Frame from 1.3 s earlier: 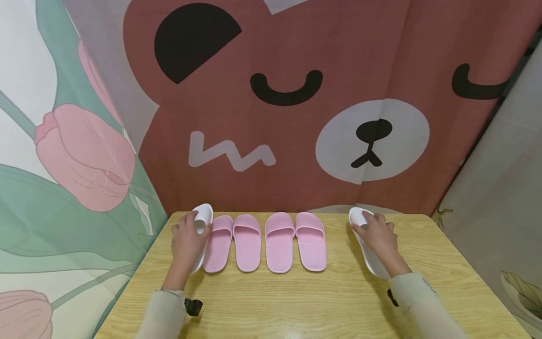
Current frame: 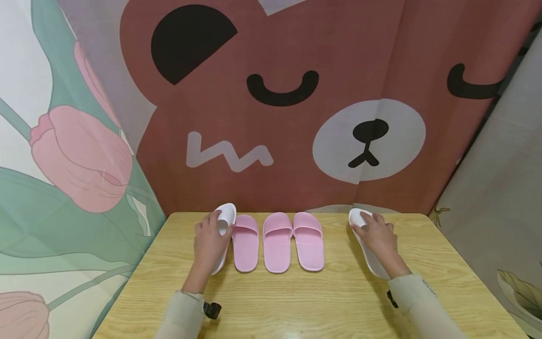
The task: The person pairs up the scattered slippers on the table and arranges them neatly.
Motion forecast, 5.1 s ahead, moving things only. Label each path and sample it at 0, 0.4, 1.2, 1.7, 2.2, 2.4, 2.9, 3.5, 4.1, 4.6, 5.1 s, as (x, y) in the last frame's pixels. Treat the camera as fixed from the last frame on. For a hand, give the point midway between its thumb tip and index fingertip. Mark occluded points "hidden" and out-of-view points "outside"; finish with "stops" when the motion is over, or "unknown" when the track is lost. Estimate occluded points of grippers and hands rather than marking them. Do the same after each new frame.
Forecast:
white slipper: (223, 236) (227, 237) (237, 236) (243, 236) (250, 237) (253, 237) (262, 237) (272, 238) (282, 238) (290, 239) (297, 239)
left hand: (228, 219) (232, 219) (243, 219) (249, 219) (256, 219) (259, 219) (267, 219) (277, 219) (288, 220) (296, 221) (303, 221)

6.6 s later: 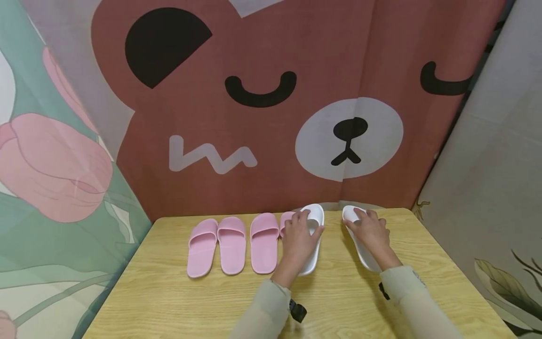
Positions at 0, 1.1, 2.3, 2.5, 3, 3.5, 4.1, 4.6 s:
white slipper: (311, 238) (325, 237) (332, 238) (333, 237) (334, 238) (333, 239) stops
left hand: (319, 219) (333, 217) (340, 219) (340, 218) (340, 218) (339, 220) (342, 225) (341, 226)

